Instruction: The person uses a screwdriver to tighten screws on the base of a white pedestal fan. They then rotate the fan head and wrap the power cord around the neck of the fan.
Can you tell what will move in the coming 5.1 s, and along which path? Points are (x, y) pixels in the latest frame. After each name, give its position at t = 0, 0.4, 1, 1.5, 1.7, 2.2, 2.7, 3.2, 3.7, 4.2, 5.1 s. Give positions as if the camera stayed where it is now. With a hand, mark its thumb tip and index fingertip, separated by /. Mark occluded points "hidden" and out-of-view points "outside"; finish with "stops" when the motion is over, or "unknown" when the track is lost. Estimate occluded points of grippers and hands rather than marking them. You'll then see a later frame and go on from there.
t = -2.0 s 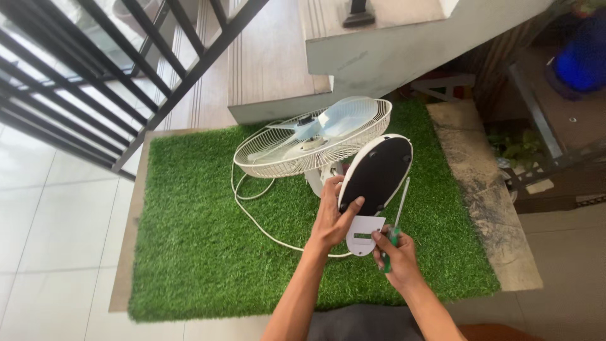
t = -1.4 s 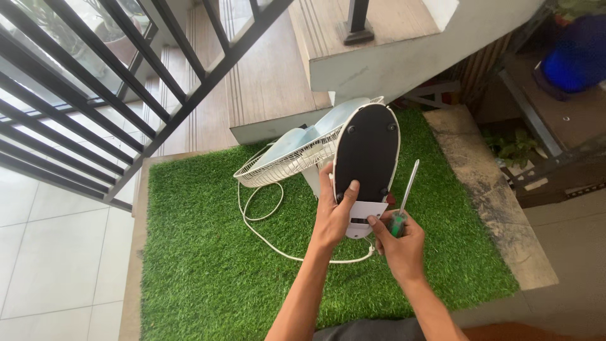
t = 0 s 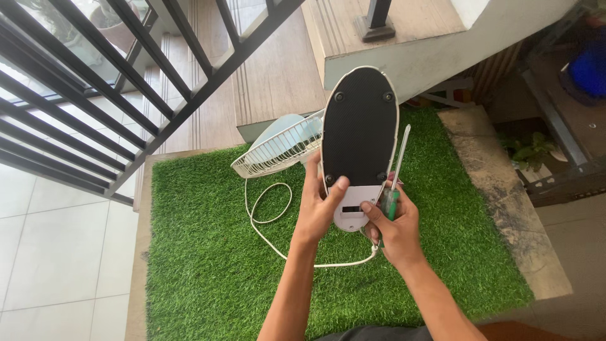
white electric fan: (339, 142) (344, 134) (346, 130) (342, 135) (335, 133) (336, 136) (333, 138) (332, 138) (331, 139) (333, 140) (344, 144)
small white slotted cover plate: (354, 207) (353, 199) (354, 197) (352, 201) (346, 199) (346, 204) (341, 206) (341, 207) (339, 207) (340, 209) (350, 213)
green-handled screwdriver: (393, 191) (394, 184) (395, 181) (392, 182) (418, 189) (437, 301) (417, 283) (415, 282) (414, 281) (415, 282) (432, 289)
left hand: (347, 180)/(329, 149) (359, 184)/(336, 144) (360, 184)/(334, 140) (351, 186)/(334, 160) (343, 184)/(332, 165) (347, 187)/(337, 173) (342, 189)/(335, 179) (340, 190)/(335, 179) (339, 191)/(333, 179) (341, 193)/(334, 180) (349, 197)/(329, 173)
right hand: (363, 206)/(368, 191) (364, 196)/(371, 189) (364, 197)/(370, 183) (360, 200)/(367, 182) (398, 203)/(398, 179) (432, 309)/(432, 292) (414, 289)/(414, 274) (413, 289)/(413, 274) (413, 291)/(413, 275) (412, 292)/(412, 277) (435, 300)/(427, 277)

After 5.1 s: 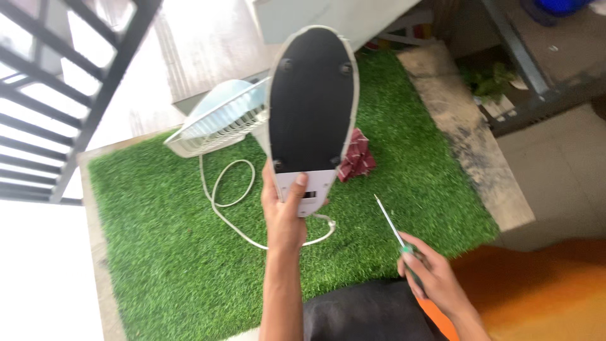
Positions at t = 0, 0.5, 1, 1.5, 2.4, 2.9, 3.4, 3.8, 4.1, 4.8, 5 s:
white electric fan: (289, 116) (297, 125) (301, 128) (307, 131) (318, 150) (313, 149) (314, 151) stops
small white slotted cover plate: (307, 192) (318, 198) (324, 198) (331, 201) (352, 216) (348, 214) (348, 218) (348, 217) (350, 218) stops
green-handled screwdriver: (403, 246) (390, 258) (387, 257) (399, 264) (412, 273) (407, 271) (400, 277) (400, 274) (401, 273) stops
left hand: (302, 176)/(280, 150) (315, 180)/(291, 151) (324, 184)/(308, 159) (335, 189)/(316, 165) (358, 211)/(337, 189) (355, 209)/(335, 186) (353, 212)/(336, 190) stops
right hand: (406, 257)/(398, 234) (398, 270)/(384, 242) (394, 269)/(382, 239) (402, 283)/(392, 256) (417, 285)/(409, 274) (426, 278)/(404, 277) (411, 278)/(388, 285) (409, 279)/(388, 284) (399, 280)/(395, 279) (410, 276)/(396, 280) (409, 274)/(404, 279)

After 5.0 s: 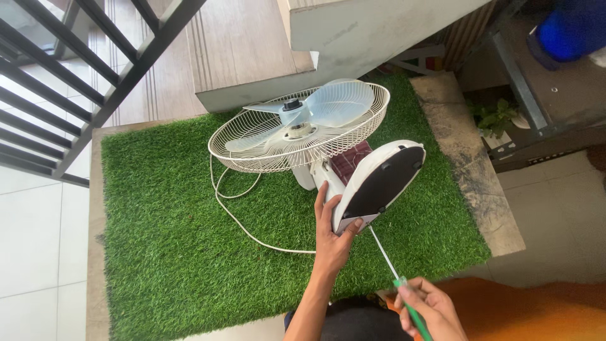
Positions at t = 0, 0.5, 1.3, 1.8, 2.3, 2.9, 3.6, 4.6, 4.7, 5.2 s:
white electric fan: (326, 156) (329, 156) (336, 164) stops
green-handled screwdriver: (399, 281) (395, 275) (400, 267) (395, 270) stops
right hand: (406, 287)/(399, 292) (410, 278)/(394, 287) (414, 273)/(400, 281) (411, 275)/(393, 283) (414, 277)/(396, 288) (401, 283)/(394, 284) (410, 281)/(389, 288) (409, 280)/(386, 287) (403, 283)/(394, 285) (406, 279)/(393, 284)

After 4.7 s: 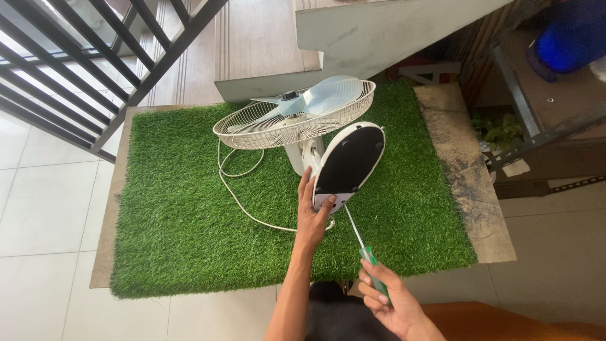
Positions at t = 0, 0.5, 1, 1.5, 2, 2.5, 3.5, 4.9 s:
green-handled screwdriver: (365, 251) (365, 251) (364, 249) (365, 248) (366, 247) (372, 248) (418, 255) (400, 252)
right hand: (369, 260)/(362, 263) (374, 259)/(363, 264) (376, 257)/(360, 263) (365, 261)/(363, 271) (373, 258)/(357, 261) (376, 256)/(359, 256) (416, 262)/(415, 262) (401, 261)/(402, 258)

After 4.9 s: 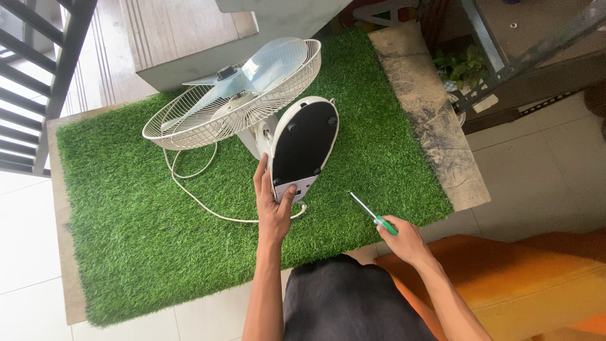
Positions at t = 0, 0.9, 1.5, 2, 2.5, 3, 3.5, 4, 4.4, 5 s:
small white slotted cover plate: (294, 190) (296, 190) (297, 188) (296, 187) (296, 189) (296, 190) (296, 192) (305, 184) stops
green-handled screwdriver: (377, 219) (375, 216) (376, 217) (377, 217) (376, 217) (374, 216) (377, 220) (344, 243) (336, 245) (329, 251)
right hand: (379, 228)/(379, 224) (376, 225)/(377, 220) (380, 228)/(379, 224) (380, 227)/(381, 226) (379, 227)/(379, 225) (376, 225)/(377, 221) (379, 230)/(376, 224) (351, 255)/(346, 245) (340, 256)/(334, 254) (340, 257)/(321, 259)

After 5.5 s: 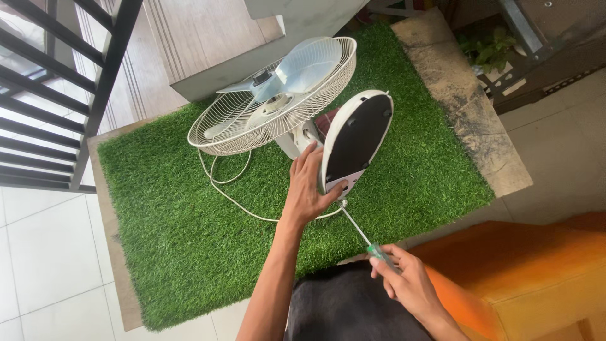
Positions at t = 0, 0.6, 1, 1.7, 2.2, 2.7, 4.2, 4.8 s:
white electric fan: (305, 120) (302, 119) (304, 118) (300, 117) (299, 116) (298, 114) (298, 110) (298, 109)
left hand: (345, 186)/(330, 151) (345, 202)/(334, 155) (334, 213)/(332, 150) (334, 202)/(330, 152) (333, 202)/(329, 150) (334, 199)/(329, 149) stops
right hand: (374, 261)/(374, 255) (384, 252)/(368, 262) (385, 249)/(366, 260) (379, 249)/(367, 253) (373, 257)/(379, 244) (401, 253)/(406, 243) (400, 261)/(394, 248) (390, 263)/(386, 250)

